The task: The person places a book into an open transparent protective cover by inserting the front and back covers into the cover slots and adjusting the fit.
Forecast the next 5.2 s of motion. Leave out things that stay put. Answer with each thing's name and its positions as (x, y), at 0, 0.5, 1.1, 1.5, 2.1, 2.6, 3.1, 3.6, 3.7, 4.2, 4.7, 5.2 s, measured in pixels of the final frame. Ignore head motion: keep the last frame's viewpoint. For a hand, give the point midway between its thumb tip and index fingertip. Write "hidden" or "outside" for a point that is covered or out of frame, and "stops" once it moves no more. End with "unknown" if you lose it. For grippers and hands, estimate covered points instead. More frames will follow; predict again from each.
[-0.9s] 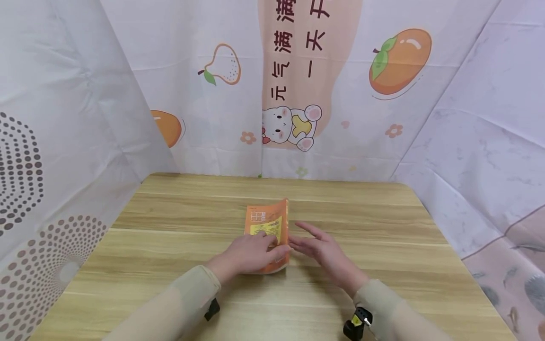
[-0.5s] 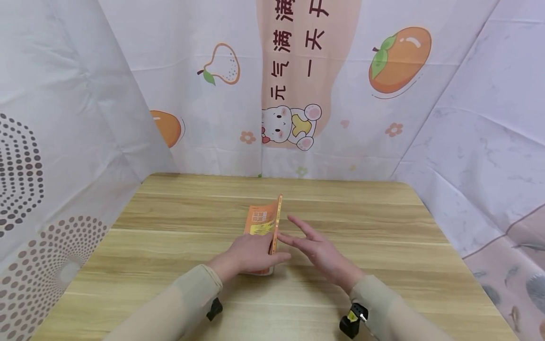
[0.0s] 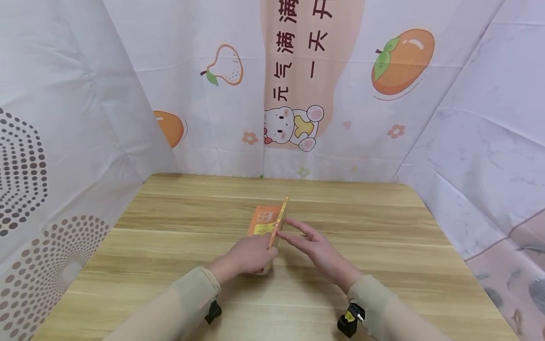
orange book with clear plastic cover: (268, 232) (276, 232) (287, 234) (293, 229) (288, 236) (286, 230) (281, 225) (285, 232) (285, 233) stops
left hand: (279, 248) (287, 243) (293, 246) (293, 236) (281, 236) (277, 229) (272, 228) (271, 235) (272, 239) (272, 247) (274, 261) (272, 258)
right hand: (289, 231) (292, 230) (302, 224) (310, 217) (312, 223) (309, 224) (303, 237) (306, 240) (306, 242) (307, 249) (300, 258) (299, 261)

